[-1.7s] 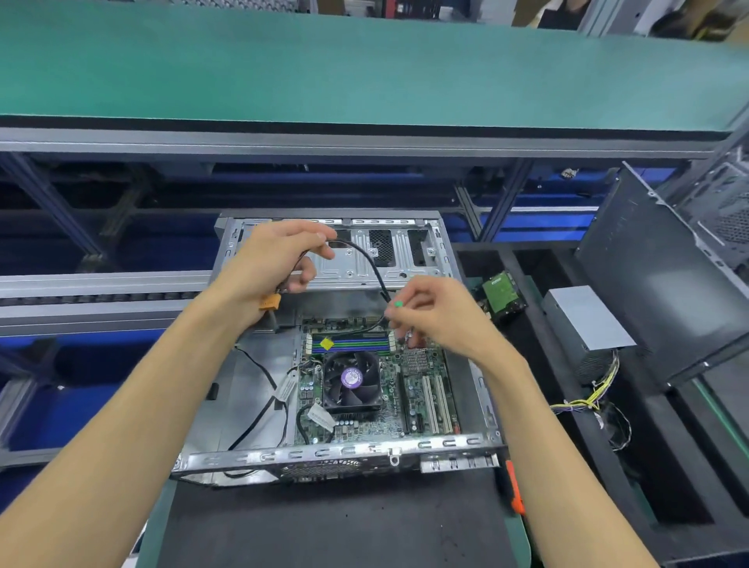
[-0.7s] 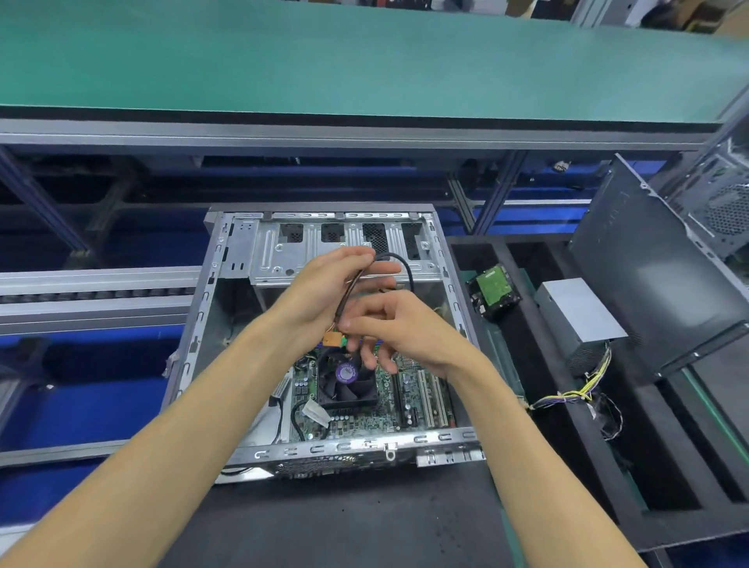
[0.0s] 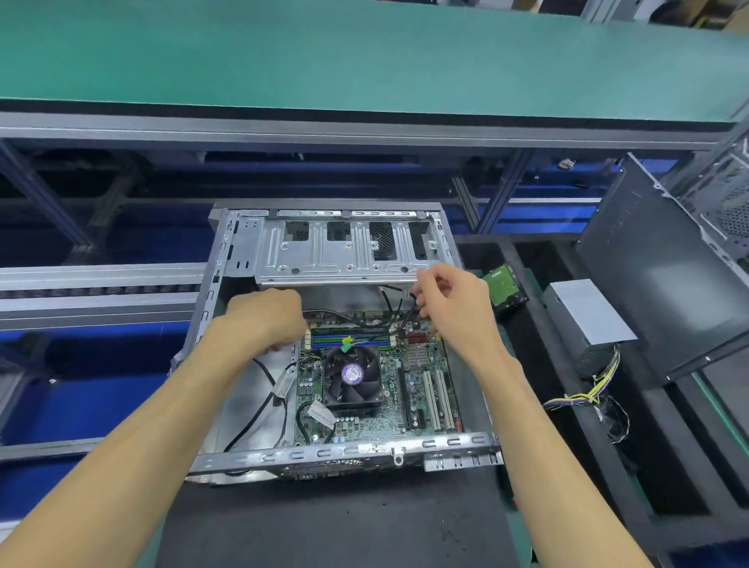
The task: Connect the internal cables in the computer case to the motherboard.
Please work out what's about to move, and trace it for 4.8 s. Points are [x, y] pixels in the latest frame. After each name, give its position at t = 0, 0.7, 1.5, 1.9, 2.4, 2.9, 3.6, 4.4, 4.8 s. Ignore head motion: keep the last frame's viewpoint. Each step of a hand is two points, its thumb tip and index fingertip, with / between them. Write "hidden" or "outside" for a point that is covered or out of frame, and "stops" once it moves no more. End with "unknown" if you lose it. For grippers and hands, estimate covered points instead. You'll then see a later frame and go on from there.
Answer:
black cable with orange connector: [324, 314] [364, 326] [281, 356] [279, 379] [294, 368] stops
black cable with green connector: [349, 340] [346, 343] [342, 347] [349, 343] [357, 337] [358, 315] [364, 308] [387, 292] [389, 288]
black cable with yellow connector: [363, 337] [380, 321] [372, 322] [391, 330] [371, 355] stops
left hand: [285, 320]/[289, 327] [363, 345]/[367, 335] [344, 316]/[354, 322] [365, 336]/[353, 349] [363, 323]/[367, 342] [360, 325]/[357, 347] [356, 309]/[353, 311] [362, 341]/[356, 343] [369, 347]/[362, 350]
right hand: [422, 270]/[417, 296] [387, 326]/[375, 318] [392, 302]/[384, 322] [405, 296]/[391, 316] [377, 331]/[377, 336] [365, 320]/[371, 316] [368, 315]/[367, 312] [389, 274]/[377, 267] [393, 270]/[378, 263]

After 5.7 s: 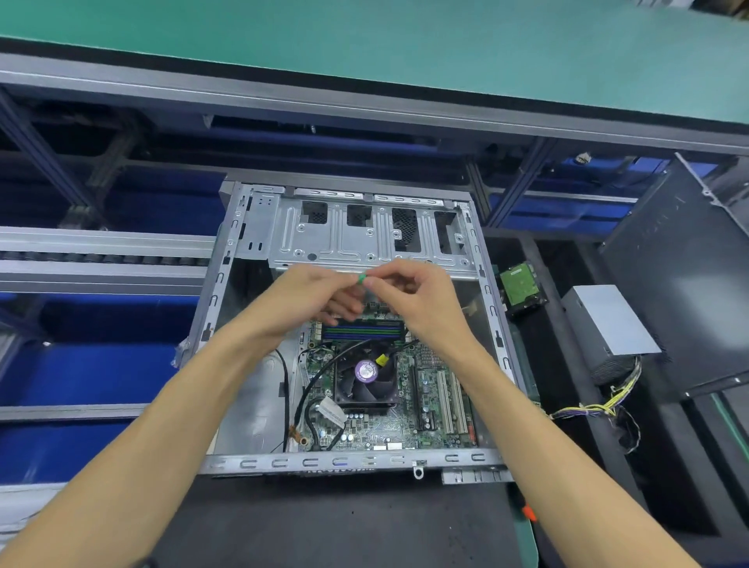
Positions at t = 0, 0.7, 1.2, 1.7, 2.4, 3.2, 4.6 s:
black cable with green connector: [364, 280] [319, 307] stops
left hand: [356, 277]/[365, 298] [385, 386]/[364, 327] [384, 384]/[365, 325] [381, 385]/[366, 325] [376, 386]/[364, 331] [376, 385]/[363, 327] [373, 384]/[362, 338]
right hand: [368, 282]/[366, 281] [317, 306]/[325, 312] [316, 304]/[331, 316] [354, 288]/[340, 284] [319, 301]/[326, 305] [314, 310]/[315, 308] [319, 309]/[320, 311]

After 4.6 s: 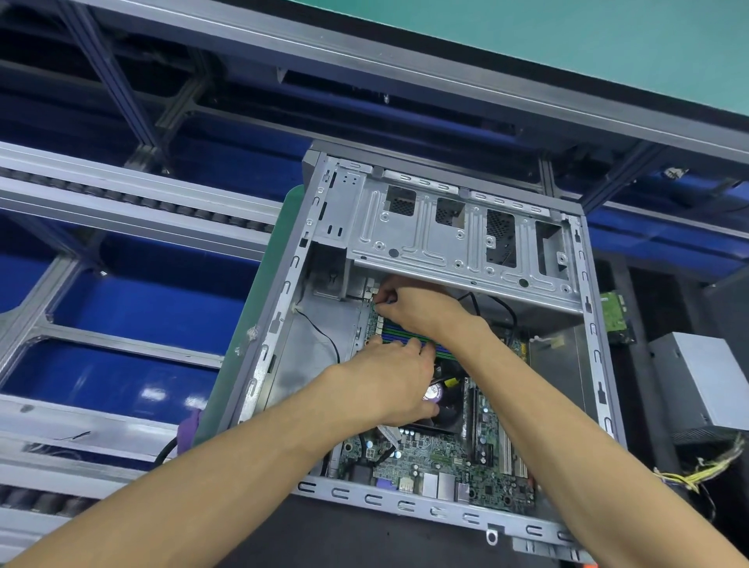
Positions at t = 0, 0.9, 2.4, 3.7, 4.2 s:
black cable with orange connector: hidden [367, 392] [367, 392] [374, 403] [506, 324]
black cable with green connector: [382, 300] [454, 312] stops
black cable with yellow connector: [454, 379] [454, 379] [515, 340] hidden [425, 352]
left hand: [434, 405]/[426, 348] [430, 352]/[421, 346] [513, 351]/[528, 324] [392, 337]/[417, 345] [434, 335]/[450, 348]
right hand: [381, 305]/[381, 307] [463, 335]/[445, 333] [521, 342]/[518, 337] [401, 381]/[386, 374] [539, 298]/[529, 309]

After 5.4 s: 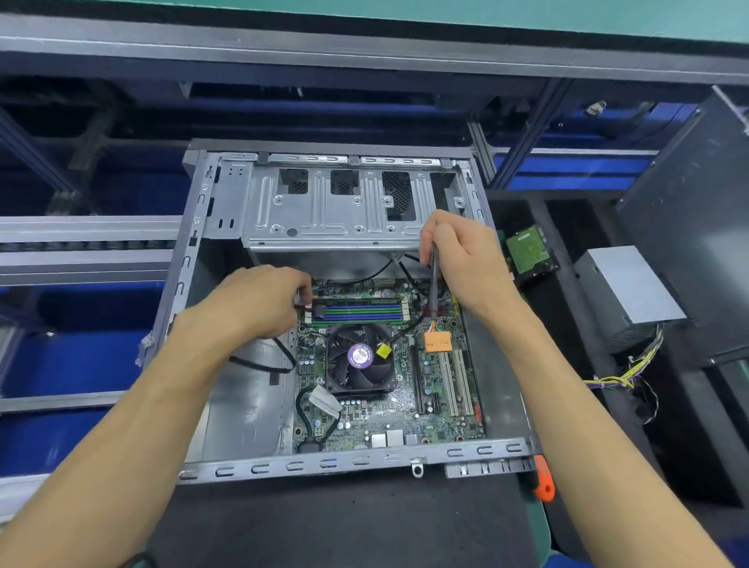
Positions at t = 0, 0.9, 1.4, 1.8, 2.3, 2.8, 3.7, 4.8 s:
black cable with orange connector: [434, 279] [433, 278] [468, 258] [462, 262] [478, 255] [458, 265] [372, 378] [372, 378]
black cable with white label: [267, 368] [287, 403] [287, 422] [303, 408] [269, 394] [271, 389] [275, 338] [309, 373]
left hand: [285, 308]/[311, 303] [360, 341]/[351, 322] [382, 363]/[354, 316] [353, 343]/[296, 330] [311, 316]/[309, 285] [274, 347]/[282, 306] [332, 263]/[337, 259] [371, 289]/[370, 306]
right hand: [439, 232]/[424, 258] [438, 234]/[426, 258] [456, 219]/[439, 249] [457, 223]/[438, 253] [461, 222]/[447, 249] [453, 225]/[436, 257] [378, 263]/[360, 253] [393, 256]/[366, 248]

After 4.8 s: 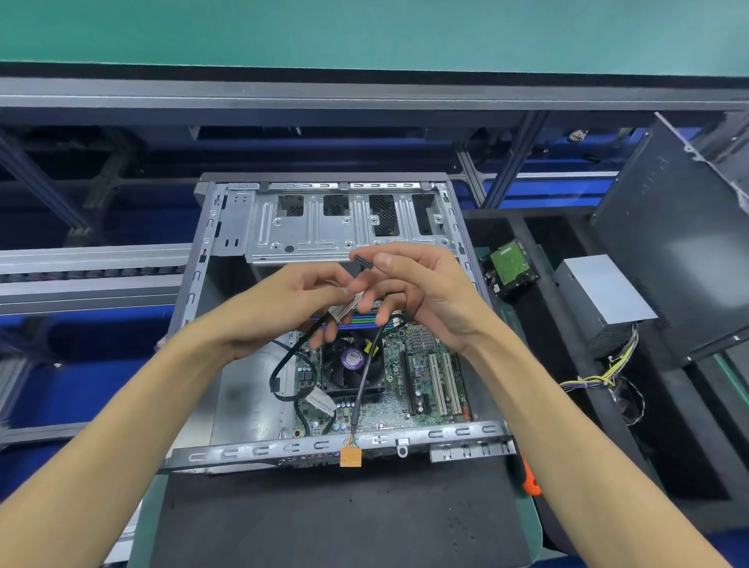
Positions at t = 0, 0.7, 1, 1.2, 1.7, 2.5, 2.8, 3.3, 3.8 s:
black cable with white label: [298, 343] [279, 342] [275, 342] [292, 348] [419, 303] [437, 283] [415, 302] [423, 294] [431, 287]
left hand: [357, 291]/[357, 306] [380, 287]/[384, 257] [387, 297]/[389, 288] [396, 282]/[393, 266] [430, 319]/[427, 309] [435, 282]/[432, 266] [446, 282]/[436, 273] [432, 292]/[436, 281] [441, 295]/[438, 285]
right hand: [371, 259]/[349, 253] [380, 283]/[399, 262] [381, 293]/[392, 269] [392, 275]/[402, 256] [476, 240]/[482, 247] [460, 270]/[465, 254] stops

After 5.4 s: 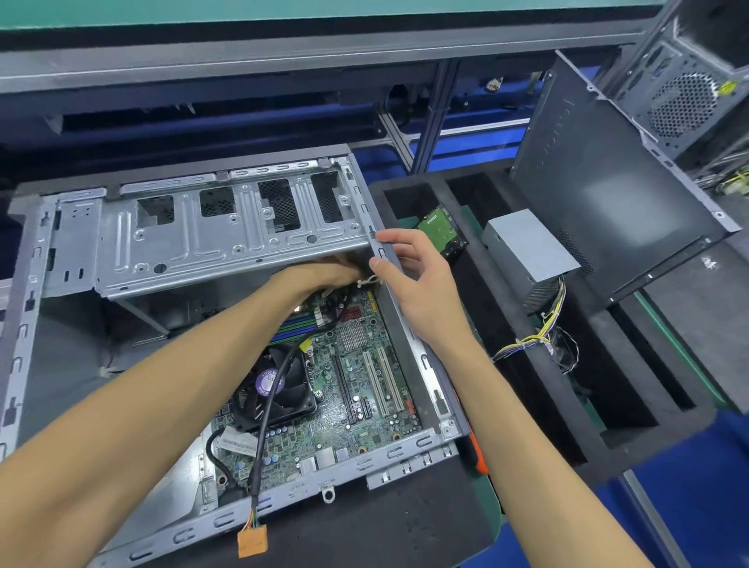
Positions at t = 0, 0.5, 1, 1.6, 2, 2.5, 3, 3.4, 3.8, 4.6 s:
black cable with orange connector: [270, 401] [270, 401] [270, 401] [270, 443] [394, 422] [297, 469] [303, 435] stops
black cable with yellow connector: [315, 336] [315, 336] [315, 336] [282, 344] [315, 334] [273, 309] [286, 318] [321, 308] [360, 309] [354, 303]
black cable with white label: hidden [336, 303] [333, 308] [134, 492] [134, 492] [134, 492] hidden hidden hidden hidden
right hand: [374, 259]/[377, 239] [375, 261]/[377, 240] [376, 259]/[378, 244] [271, 367]/[289, 369] [357, 335]/[345, 329] [252, 397]/[259, 372] [303, 286]/[307, 318] [331, 278]/[331, 306] [405, 241]/[388, 260] [396, 251]/[384, 262]

